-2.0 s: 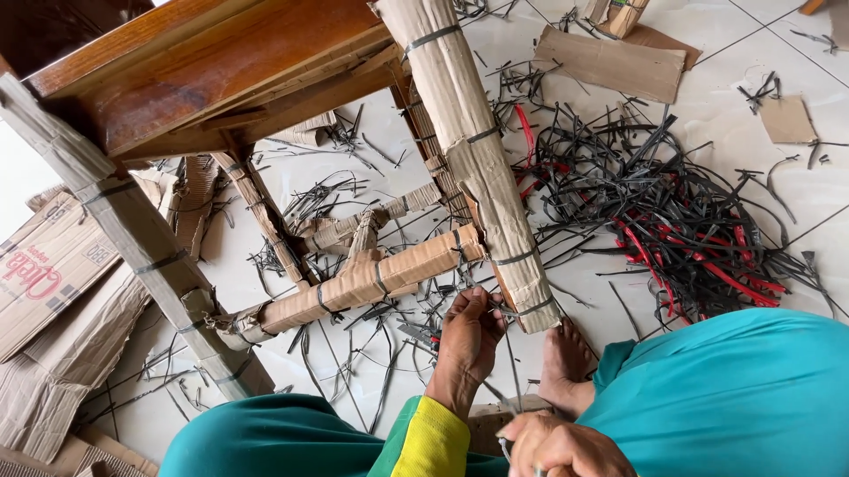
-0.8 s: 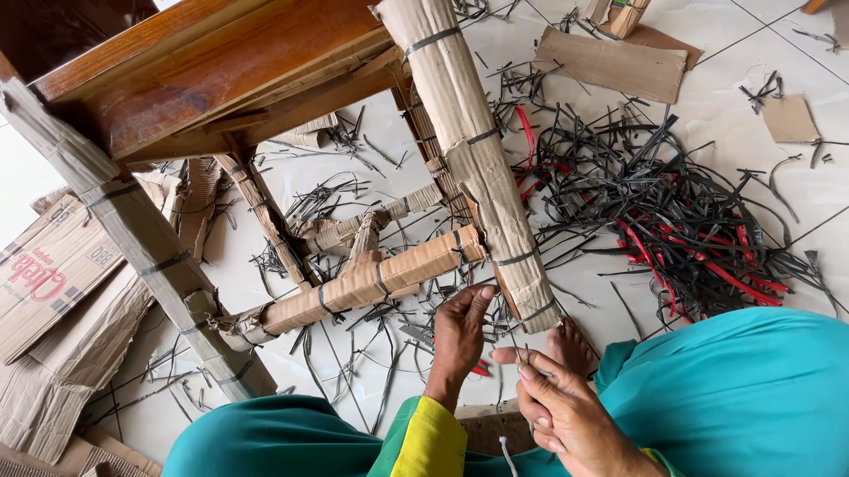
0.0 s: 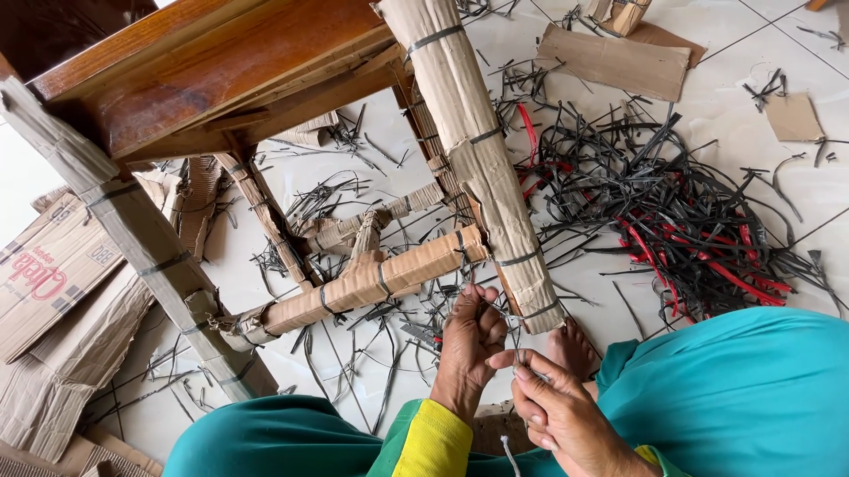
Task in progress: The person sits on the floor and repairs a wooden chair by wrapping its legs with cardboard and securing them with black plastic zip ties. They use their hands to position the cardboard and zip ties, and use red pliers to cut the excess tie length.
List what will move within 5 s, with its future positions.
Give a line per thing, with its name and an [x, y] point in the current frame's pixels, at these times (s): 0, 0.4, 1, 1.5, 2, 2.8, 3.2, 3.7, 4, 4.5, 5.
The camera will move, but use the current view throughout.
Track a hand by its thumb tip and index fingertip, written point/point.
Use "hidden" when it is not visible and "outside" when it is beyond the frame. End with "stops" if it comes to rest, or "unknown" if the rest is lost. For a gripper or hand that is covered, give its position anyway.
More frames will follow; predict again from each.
black plastic tie strip: [515, 337] [517, 330] [519, 330] [519, 332] [514, 321] [508, 322] [511, 327] [520, 319] [516, 327] [516, 321] [519, 317]
left hand: [469, 284]/[481, 291] [497, 294]/[496, 321] [500, 298]/[490, 323] [505, 295]/[498, 309] [503, 286]/[496, 311] [494, 287]/[494, 295] [497, 278]/[500, 286] [500, 281]/[498, 289] [495, 271]/[502, 268] [496, 278]/[497, 279] [502, 283]/[496, 296]
right hand: [516, 368]/[490, 362] [543, 351]/[517, 347] [554, 352]/[533, 363] [507, 371]/[505, 380] [513, 340]/[511, 332] [502, 353]/[491, 370] [508, 359]/[500, 370] [492, 354]/[495, 374] [520, 380]/[517, 392] [484, 352]/[490, 355] [480, 351]/[479, 352]

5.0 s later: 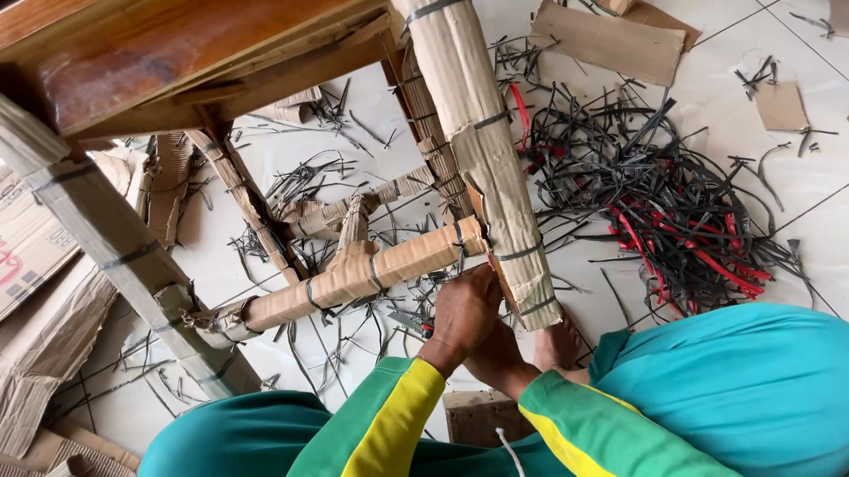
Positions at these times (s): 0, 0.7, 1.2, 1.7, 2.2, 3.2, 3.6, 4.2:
black plastic tie strip: [511, 311] [498, 322] [492, 339] [482, 312] [486, 312] [491, 302] [490, 303] [491, 312]
left hand: [496, 278]/[489, 292] [474, 299]/[464, 334] [484, 326]/[483, 327] [475, 324]/[478, 318] [481, 295]/[484, 298] [479, 299]/[478, 299] [478, 306]/[481, 307] [483, 315]/[482, 313]
right hand: [469, 343]/[468, 344] [524, 344]/[506, 331] [498, 348]/[486, 346] [487, 300]/[476, 301] [491, 323]/[484, 337] [500, 328]/[486, 306] [496, 329]/[488, 304] [500, 312]/[489, 312]

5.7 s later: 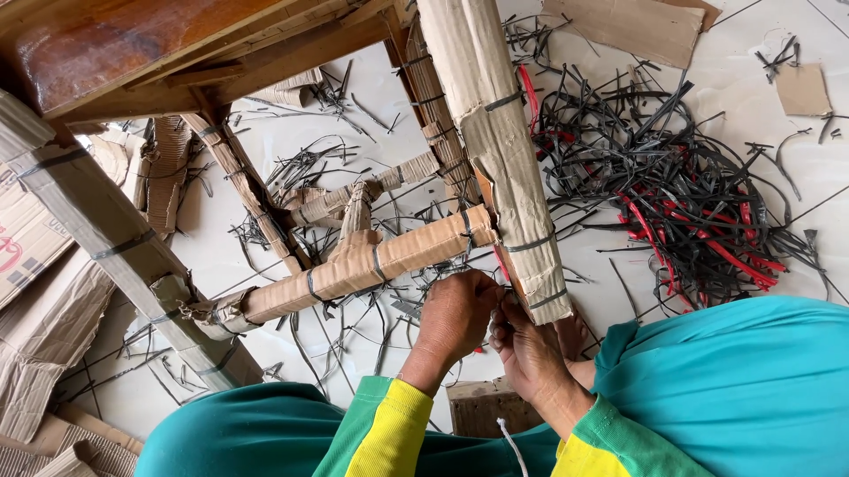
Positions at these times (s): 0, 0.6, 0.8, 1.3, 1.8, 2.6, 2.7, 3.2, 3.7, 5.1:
left hand: [496, 291]/[492, 307] [493, 294]/[494, 306] [490, 294]/[492, 302] [486, 296]/[485, 299] [490, 301]/[497, 277] [489, 302]/[504, 267] [489, 302]/[504, 267] [485, 297]/[479, 297] [491, 271]/[495, 276] [508, 256]/[509, 277]
right hand: [503, 300]/[499, 293] [508, 309]/[507, 296] [504, 306]/[507, 295] [503, 306]/[510, 296] [504, 307]/[506, 299] [515, 307]/[501, 313] [516, 304]/[498, 312] [508, 310]/[506, 312] [511, 318]/[511, 333] [502, 307]/[499, 311]

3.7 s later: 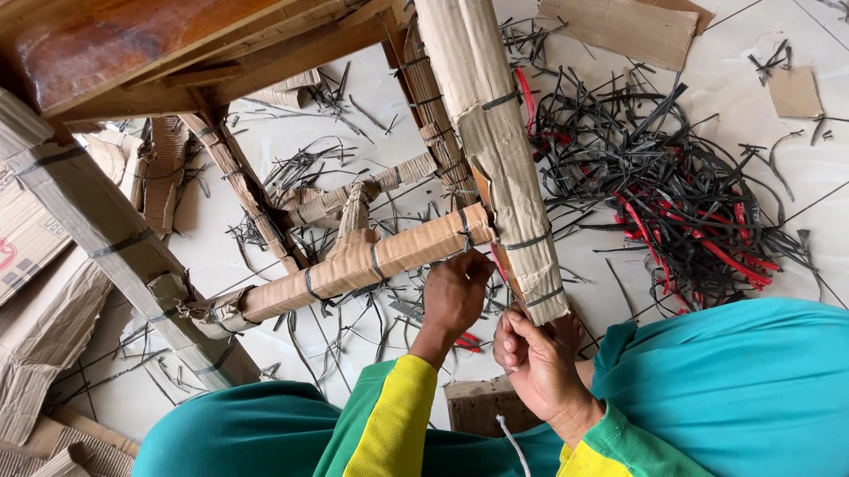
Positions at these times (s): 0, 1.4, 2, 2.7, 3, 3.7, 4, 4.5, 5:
black plastic tie strip: [505, 294] [503, 288] [506, 293] [474, 298] [506, 297] [516, 301] [512, 301] stops
red-handled cutter: [464, 342] [464, 342] [464, 342] [464, 342] [498, 350] [580, 371] [581, 391] [560, 372] [537, 359]
left hand: [486, 270]/[489, 275] [502, 255]/[503, 275] [500, 263]/[496, 270] [453, 268]/[455, 265] [499, 282]/[496, 250] [507, 294]/[510, 309] [497, 294]/[504, 306] [494, 295]/[502, 311] [497, 299]/[500, 315]
right hand: [506, 316]/[506, 331] [497, 305]/[494, 309] [495, 304]/[487, 329] [460, 345]/[462, 336] [494, 358]/[494, 355] [603, 368]/[619, 377] [598, 387]/[594, 385] [576, 385]/[559, 374] [545, 371]/[527, 345]

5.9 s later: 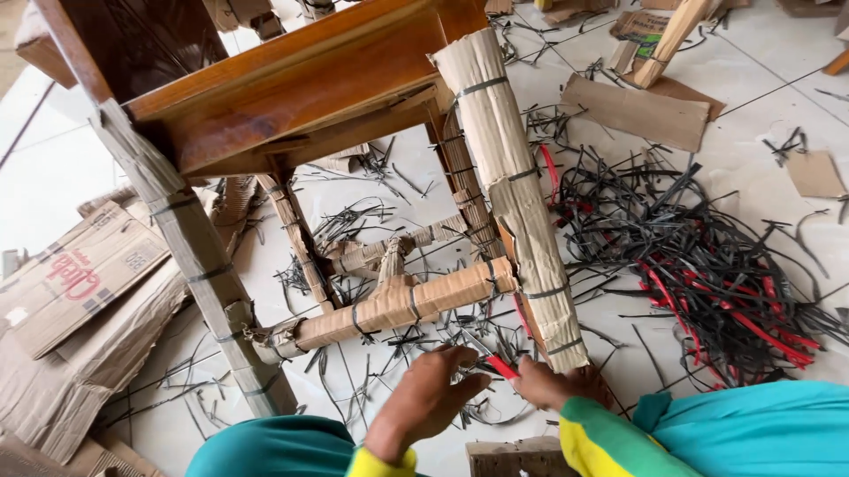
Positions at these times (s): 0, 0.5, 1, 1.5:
wooden chair with cardboard-wrapped legs: [318, 133] [320, 135] [315, 142] [337, 214]
left hand: [484, 374]/[476, 367] [253, 282]/[194, 290] [252, 301]/[248, 309] [266, 377]/[270, 391]
right hand: [511, 375]/[522, 369] [552, 171]/[548, 155] [454, 121]/[474, 126] [512, 240]/[530, 226]

